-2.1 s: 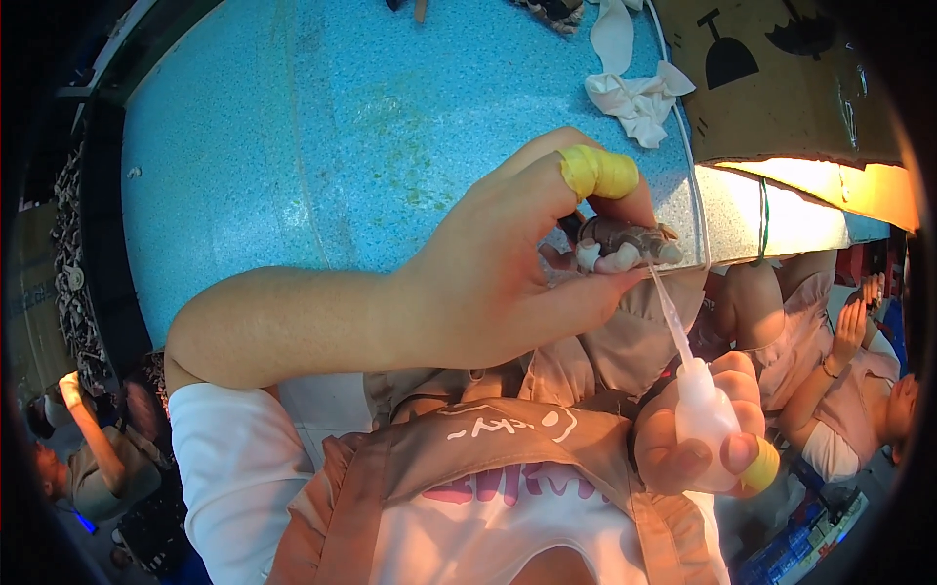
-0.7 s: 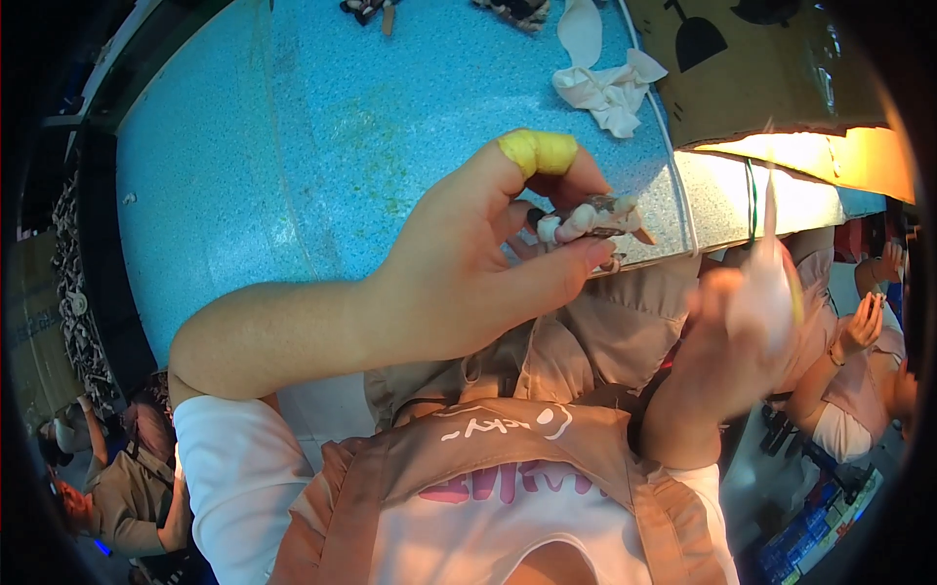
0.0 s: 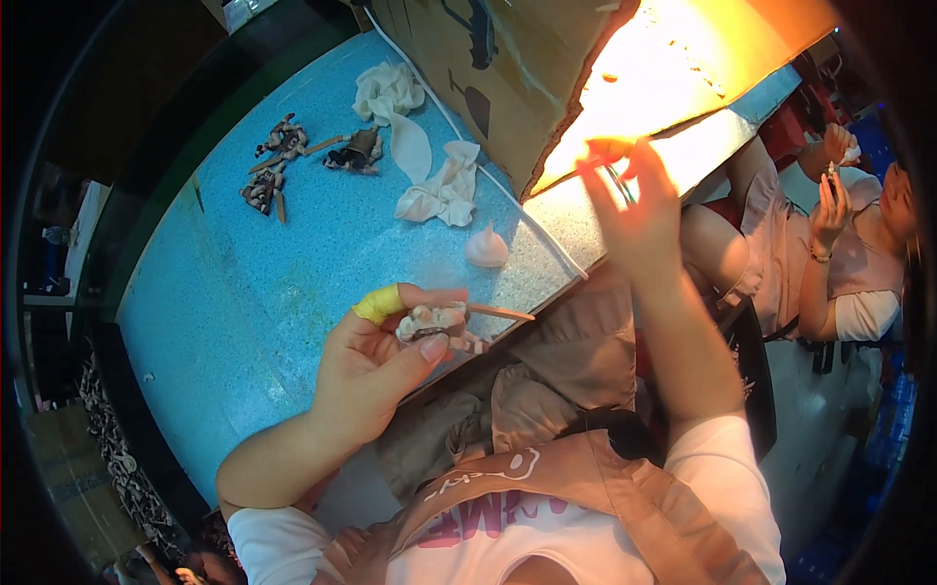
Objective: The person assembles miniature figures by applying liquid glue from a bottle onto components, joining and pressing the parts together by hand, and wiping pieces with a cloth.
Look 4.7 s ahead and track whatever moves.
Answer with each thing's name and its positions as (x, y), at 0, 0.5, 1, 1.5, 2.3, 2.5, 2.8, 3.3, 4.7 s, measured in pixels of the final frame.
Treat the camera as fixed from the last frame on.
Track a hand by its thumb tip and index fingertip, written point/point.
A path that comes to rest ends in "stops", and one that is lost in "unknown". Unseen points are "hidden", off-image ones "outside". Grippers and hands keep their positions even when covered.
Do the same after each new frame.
miniature warrior figure with sword: (435, 325) (458, 334) (485, 335) (484, 335) (485, 344) (487, 350) (489, 361) (490, 357) (505, 350)
small beige figure collar piece: hidden hidden (542, 306) (519, 326) (507, 357) (505, 365) (501, 369) (502, 370) (499, 314)
left hand: (440, 345)/(440, 298) (463, 355)/(463, 307) (485, 364)/(480, 313) (488, 363)/(481, 320) (478, 373)/(487, 322) (478, 374)/(482, 328) (471, 374)/(480, 331) (468, 376)/(483, 330) (498, 413)/(490, 295)
right hand: (576, 166)/(594, 143) (626, 92)/(628, 76) (545, 330)/(548, 281) (523, 346)/(533, 320) (527, 357)/(522, 340) (526, 355)/(513, 340) (525, 356)/(511, 342) (523, 362)/(512, 338) (512, 409)/(512, 290)

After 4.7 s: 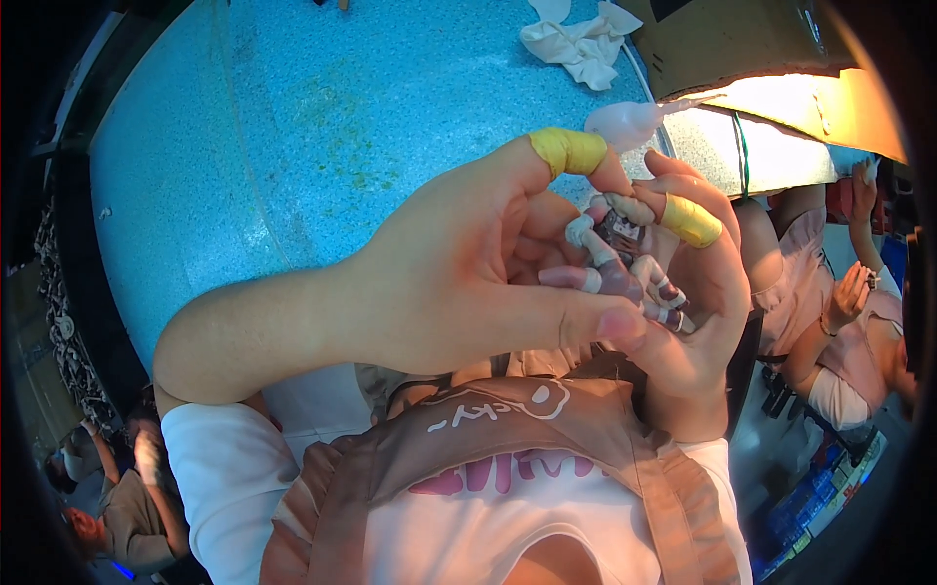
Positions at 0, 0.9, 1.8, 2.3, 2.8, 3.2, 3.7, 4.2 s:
miniature warrior figure with sword: (621, 254) (593, 232) (594, 230) (602, 247) (603, 251) (601, 252) (585, 271) hidden
small beige figure collar piece: (630, 208) (601, 233) (600, 245) (598, 225) (597, 227) (595, 225) (591, 288) hidden
left hand: (605, 336)/(617, 179) (583, 265)/(619, 134) (590, 275)/(633, 150) (595, 246)/(620, 162) (579, 250)/(612, 163) (580, 247)/(610, 161) (554, 284)/(645, 171) (555, 300)/(621, 238)
right hand: (593, 331)/(644, 186) (594, 269)/(621, 190) (603, 264)/(616, 200) (594, 269)/(621, 192) (594, 274)/(622, 197) (593, 271)/(621, 199) (614, 300)/(614, 238) (600, 291)/(610, 270)

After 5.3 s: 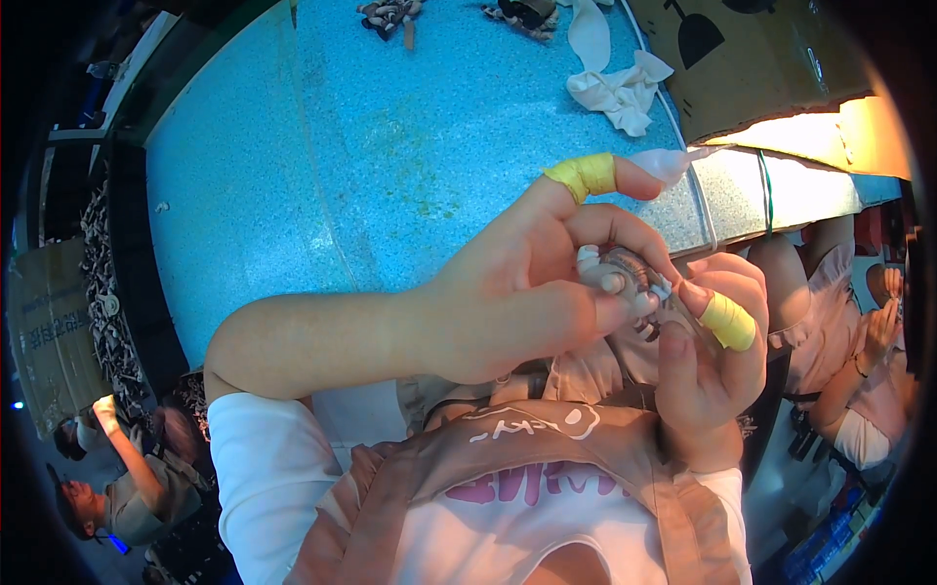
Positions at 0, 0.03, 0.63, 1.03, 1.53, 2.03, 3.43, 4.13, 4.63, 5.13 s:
translucent glue bottle with long nozzle: (660, 165) (660, 165) (660, 165) (660, 165) (689, 210) (704, 229) (704, 384) (712, 382) (722, 367) (742, 365)
miniature warrior figure with sword: (625, 281) (625, 279) (718, 349) hidden hidden hidden hidden hidden hidden hidden
miniature warrior figure with sword: (526, 16) (526, 16) (526, 16) (520, 10) (599, 133) (641, 229) (578, 220) (579, 211) stops
left hand: (616, 318)/(638, 177) (617, 314)/(639, 177) (578, 129)/(563, 49) (513, 29)/outside (601, 177)/(580, 114) (623, 273)/(638, 208) (614, 248)/(622, 189) (600, 246)/(613, 184) stops
right hand: (652, 326)/(684, 286) (652, 325)/(684, 285) (748, 364)/(755, 354) (713, 340)/(731, 295) (657, 221)/(680, 177) (698, 273)/(695, 193) (710, 421)/(736, 387) (716, 403)/(739, 389) (732, 395)/(751, 377) (753, 393)/(792, 323)

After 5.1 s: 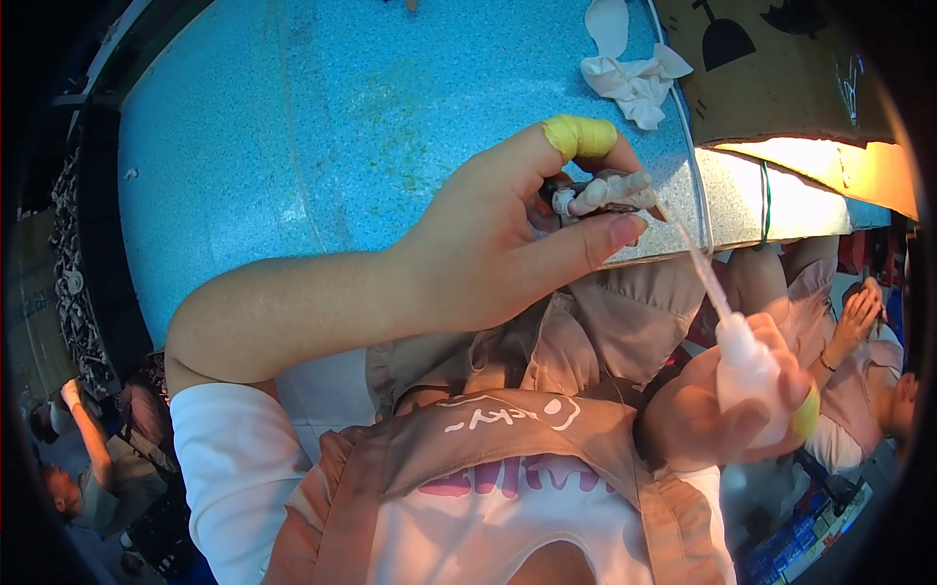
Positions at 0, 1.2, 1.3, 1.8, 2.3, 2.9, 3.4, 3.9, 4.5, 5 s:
translucent glue bottle with long nozzle: (750, 380) (674, 168) stops
miniature warrior figure with sword: (600, 196) (590, 227) (590, 225) (623, 251) (626, 251) (624, 268) (619, 281) (606, 278) (641, 289) (645, 271)
small beige figure collar piece: hidden hidden hidden (713, 266) (670, 263) (659, 282) (633, 307) (619, 299) (662, 257) (670, 236)
left hand: (606, 237)/(621, 172) (585, 258)/(602, 191) (586, 258)/(602, 191) (605, 287)/(626, 227) (605, 290)/(624, 236) (609, 302)/(647, 249) (599, 312)/(654, 259) (594, 297)/(648, 249) (613, 331)/(645, 229) (631, 320)/(650, 211)
right hand: (754, 407)/(793, 340) (764, 114)/(771, 115) (765, 116)/(771, 116) (704, 272)/(734, 252) (652, 285)/(689, 259) (636, 301)/(656, 301) (642, 304)/(660, 285) (640, 293)/(653, 271) (665, 292)/(677, 251) (603, 361)/(691, 212)

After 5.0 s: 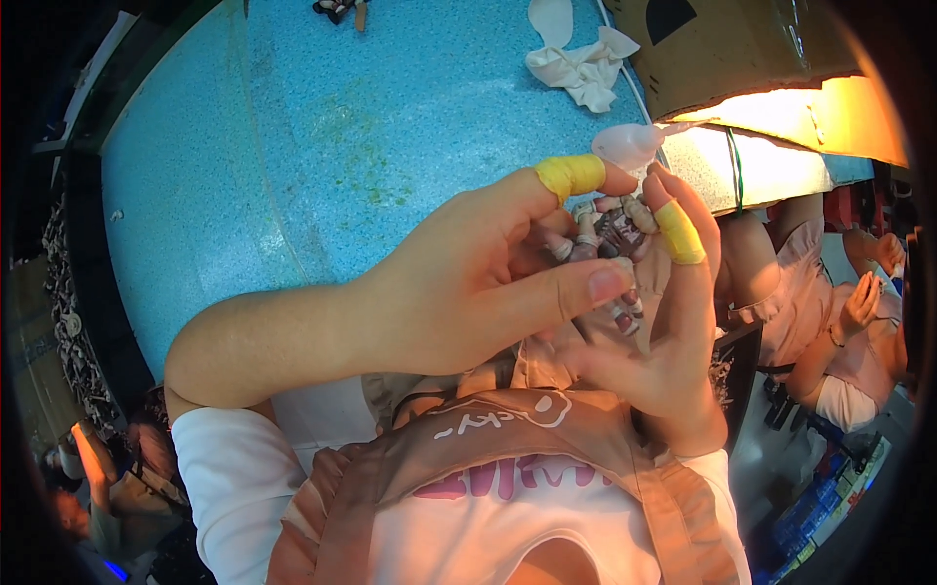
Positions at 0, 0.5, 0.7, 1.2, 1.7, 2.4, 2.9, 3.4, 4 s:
miniature warrior figure with sword: (609, 249) (606, 261) (611, 260) (610, 248) (588, 250) (623, 261) (592, 259) (673, 307) hidden
miniature warrior figure with sword: (338, 7) (338, 7) (338, 7) (338, 7) (338, 7) (338, 7) (338, 7) (338, 7) (447, 67)
small beige figure collar piece: (630, 211) (619, 216) (625, 215) (632, 203) (595, 261) (616, 293) (579, 287) hidden hidden
left hand: (599, 299)/(609, 190) (600, 332)/(595, 185) (604, 334)/(605, 177) (604, 320)/(611, 159) (582, 295)/(611, 151) (610, 309)/(662, 152) (586, 317)/(618, 138) (546, 158)/(541, 31) (451, 105)/(443, 21)
right hand: (577, 343)/(650, 185) (592, 334)/(627, 197) (587, 335)/(633, 194) (625, 341)/(670, 171) (590, 281)/(613, 218) (623, 290)/(675, 208) (634, 304)/(673, 234) (711, 318)/(717, 306) (659, 245)/(678, 197)

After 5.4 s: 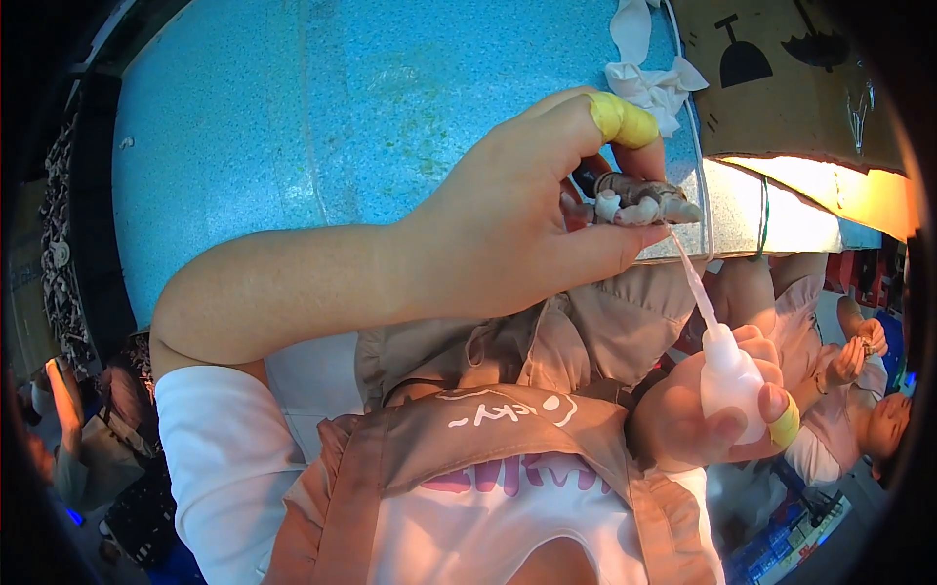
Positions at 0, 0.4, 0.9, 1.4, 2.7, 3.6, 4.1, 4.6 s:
translucent glue bottle with long nozzle: (731, 386) (728, 377) (736, 375) (748, 377) (688, 167) stops
miniature warrior figure with sword: (632, 200) (630, 198) (630, 195) (626, 193) (589, 188) (632, 226) (637, 238) (628, 241)
small beige figure collar piece: hidden hidden hidden hidden hidden (739, 266) (702, 255) (675, 251)
left hand: (633, 245)/(646, 173) (615, 231)/(644, 160) (615, 230)/(638, 160) (613, 230)/(633, 159) (598, 216)/(590, 151) (624, 258)/(636, 203) (625, 274)/(636, 223) (629, 276)/(635, 224)
right hand: (736, 434)/(775, 379) (734, 426)/(767, 370) (725, 408)/(758, 381) (733, 410)/(766, 379) (728, 168)/(759, 163) (731, 279)/(747, 245) (684, 266)/(720, 250) (670, 272)/(702, 257)

